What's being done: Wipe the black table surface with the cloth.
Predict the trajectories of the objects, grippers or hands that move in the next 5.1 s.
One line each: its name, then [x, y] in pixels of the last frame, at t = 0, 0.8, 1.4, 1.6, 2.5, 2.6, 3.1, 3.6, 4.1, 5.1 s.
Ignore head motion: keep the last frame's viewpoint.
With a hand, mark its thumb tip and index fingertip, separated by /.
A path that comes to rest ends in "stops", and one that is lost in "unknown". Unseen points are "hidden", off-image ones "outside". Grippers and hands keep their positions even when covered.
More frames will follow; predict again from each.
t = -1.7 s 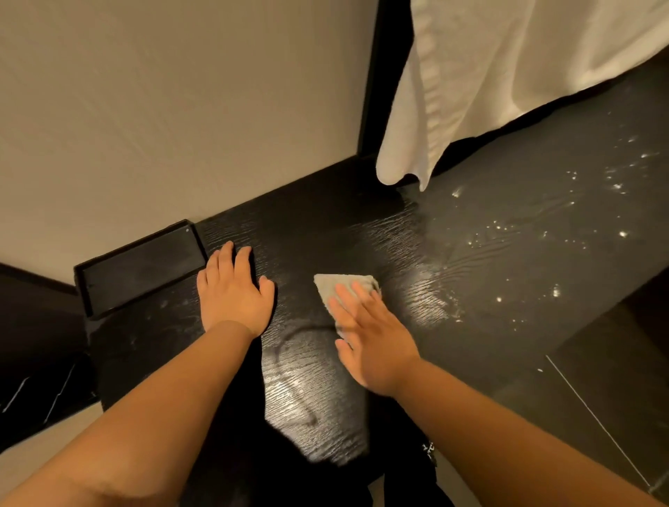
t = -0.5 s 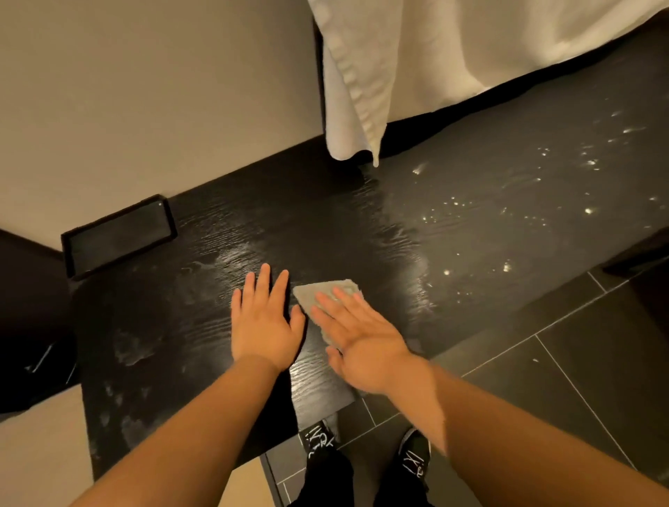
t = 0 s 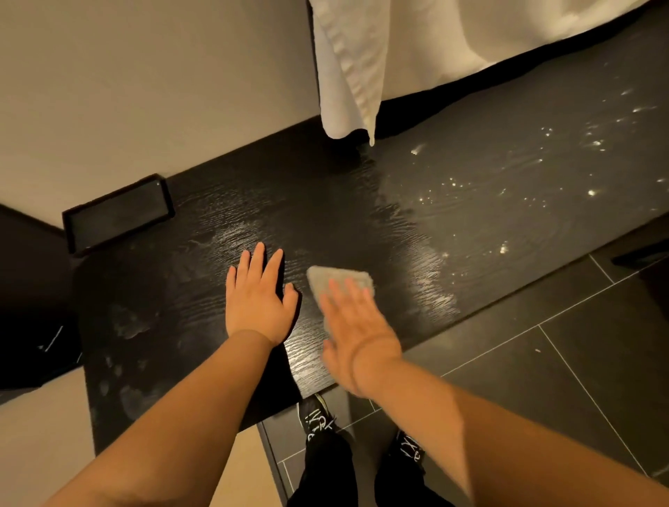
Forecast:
gray cleaning cloth: [341, 291] [396, 270] [461, 257] [461, 253] [521, 221] [482, 236] [480, 235] [465, 230] [472, 222] [467, 195]
left hand: [288, 282]/[276, 249] [288, 307]/[273, 275] [339, 282]/[324, 253] [356, 277]/[339, 246] [357, 277]/[339, 244] [357, 276]/[339, 243] [358, 277]/[338, 245] [363, 277]/[340, 242] [362, 276]/[340, 244] [352, 225]/[331, 197]
right hand: [324, 335]/[328, 283] [395, 314]/[387, 271] [440, 275]/[446, 242] [426, 276]/[440, 242] [486, 234]/[505, 209] [451, 253]/[465, 221] [451, 250]/[465, 219] [439, 245]/[448, 214] [442, 234]/[452, 206] [440, 205]/[450, 184]

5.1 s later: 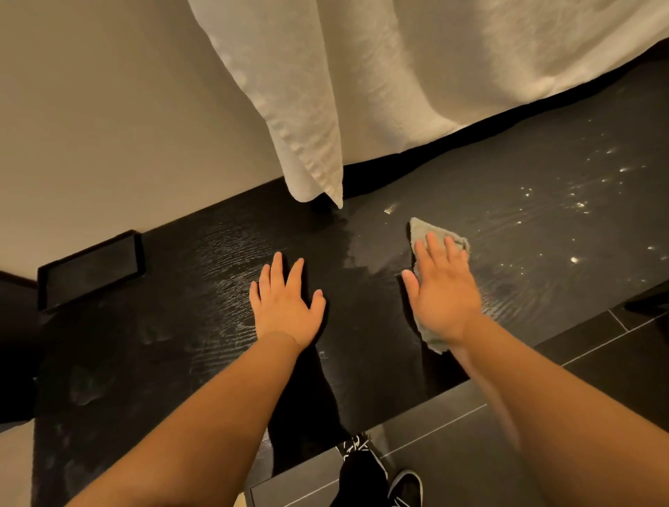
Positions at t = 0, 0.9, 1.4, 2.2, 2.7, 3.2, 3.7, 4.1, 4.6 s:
gray cleaning cloth: [438, 261] [426, 259] [439, 257] [363, 283] [360, 262] [361, 240] [351, 237] [330, 232] [371, 242]
right hand: [408, 271]/[422, 246] [403, 270]/[411, 245] [412, 265]/[428, 243] [349, 299]/[341, 266] [348, 275]/[344, 250] [347, 257]/[347, 231] [335, 252]/[334, 228] [312, 252]/[311, 228] [353, 264]/[358, 236]

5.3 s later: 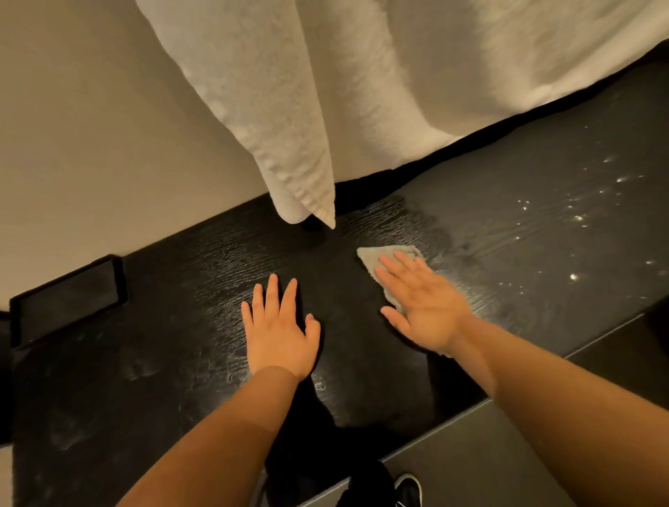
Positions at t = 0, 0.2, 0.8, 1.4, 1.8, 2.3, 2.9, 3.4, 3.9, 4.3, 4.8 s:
gray cleaning cloth: [395, 277] [463, 240] [460, 211] [420, 207] [432, 179] [438, 179] [395, 203] [448, 188] [470, 211] [514, 211] [544, 235]
left hand: [309, 313]/[291, 279] [311, 314]/[297, 278] [364, 255]/[346, 225] [364, 258]/[345, 228] [365, 258]/[345, 226] [365, 256]/[346, 227] [364, 257]/[345, 227] [364, 256]/[346, 225] [364, 255]/[346, 224] [363, 254]/[347, 223] [411, 286]/[392, 257]
right hand: [384, 307]/[385, 271] [438, 256]/[450, 227] [431, 224]/[443, 200] [405, 232]/[401, 203] [408, 196]/[409, 173] [415, 198]/[415, 179] [386, 227]/[377, 203] [428, 205]/[430, 185] [449, 233]/[450, 209] [497, 228]/[498, 205] [528, 253]/[530, 224]

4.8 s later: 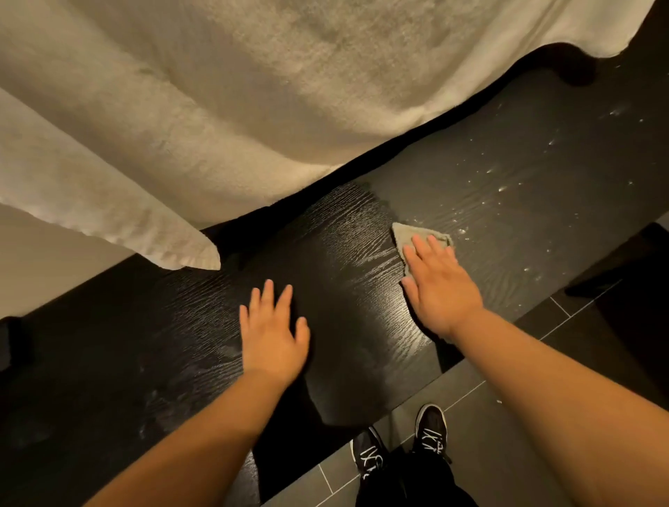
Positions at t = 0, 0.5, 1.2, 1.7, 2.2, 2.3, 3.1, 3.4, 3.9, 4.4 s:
gray cleaning cloth: [422, 254] [434, 278] [398, 313] [449, 287] [489, 272] [449, 292] [507, 254] [463, 275] [449, 267] [450, 260]
left hand: [299, 318]/[286, 289] [319, 330]/[302, 294] [318, 330]/[302, 296] [317, 330]/[302, 295] [346, 326]/[326, 294] [377, 329]/[354, 293] [397, 299]/[366, 273] stops
right hand: [408, 273]/[413, 243] [415, 301]/[422, 270] [374, 347]/[384, 308] [417, 314]/[429, 283] [457, 296]/[469, 265] [425, 325]/[433, 289] [497, 274]/[486, 246] [458, 305]/[447, 269] [450, 295]/[434, 263] [448, 288]/[433, 257]

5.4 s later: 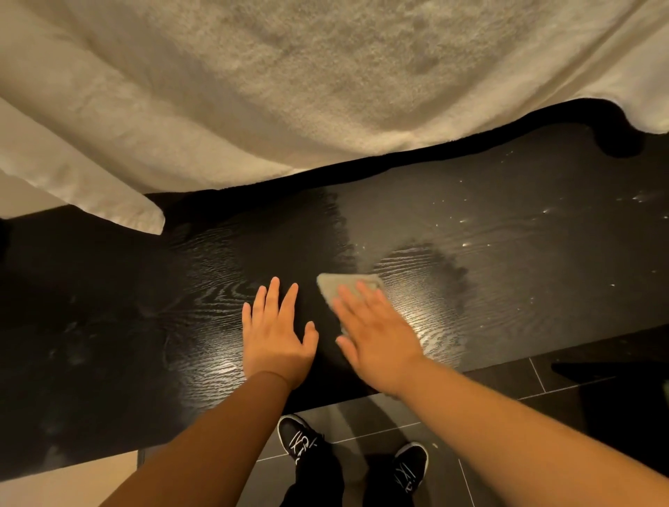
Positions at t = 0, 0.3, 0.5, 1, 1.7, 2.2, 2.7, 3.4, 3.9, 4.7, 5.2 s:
gray cleaning cloth: [353, 301] [410, 254] [358, 289] [349, 276] [361, 261] [357, 242] [361, 223] [366, 202] [365, 190] [372, 191] [374, 193]
left hand: [309, 321]/[292, 285] [310, 322]/[292, 285] [310, 321]/[291, 284] [309, 320]/[291, 283] [310, 319]/[292, 284] [299, 269]/[285, 239] [292, 248]/[278, 218] [292, 247]/[277, 217] [293, 249]/[278, 218] [290, 236]/[278, 209] [288, 229]/[279, 202]
right hand: [343, 335]/[342, 295] [388, 267]/[395, 238] [346, 321]/[345, 282] [338, 302]/[336, 270] [357, 289]/[351, 259] [351, 267]/[346, 239] [348, 246]/[348, 219] [342, 223]/[352, 199] [337, 209]/[350, 186] [353, 209]/[360, 188] [352, 184]/[363, 179]

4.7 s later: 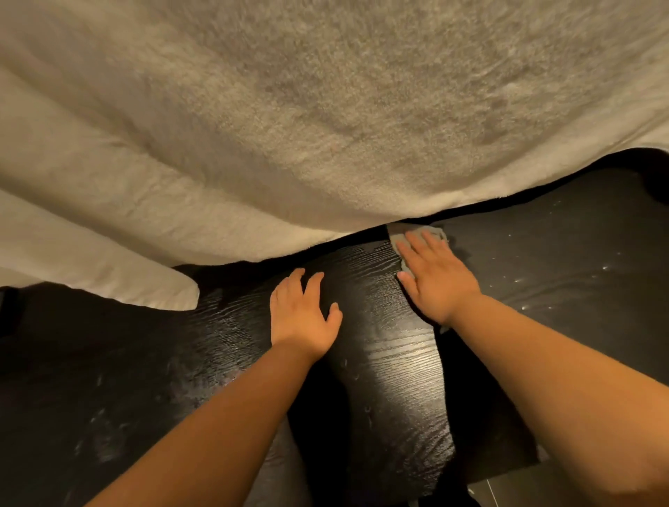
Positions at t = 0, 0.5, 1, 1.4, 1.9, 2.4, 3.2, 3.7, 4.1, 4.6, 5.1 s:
gray cleaning cloth: [419, 251] [418, 249] [425, 264] [367, 352] [350, 389] [350, 392] [513, 345] [536, 356] [516, 359] [591, 334] [571, 335]
left hand: [334, 302]/[317, 271] [331, 295]/[317, 262] [331, 294]/[317, 261] [324, 317]/[314, 283] [311, 376]/[307, 339] [306, 396]/[299, 357] [388, 387]/[369, 349] [468, 374]/[437, 333] [474, 372]/[440, 328] stops
right hand: [401, 272]/[403, 245] [395, 242]/[402, 232] [405, 285]/[409, 258] [363, 393]/[352, 356] [346, 438]/[338, 389] [335, 445]/[337, 389] [497, 381]/[494, 340] [535, 397]/[518, 353] [510, 408]/[499, 357] [566, 378]/[567, 326] [554, 380]/[553, 330]

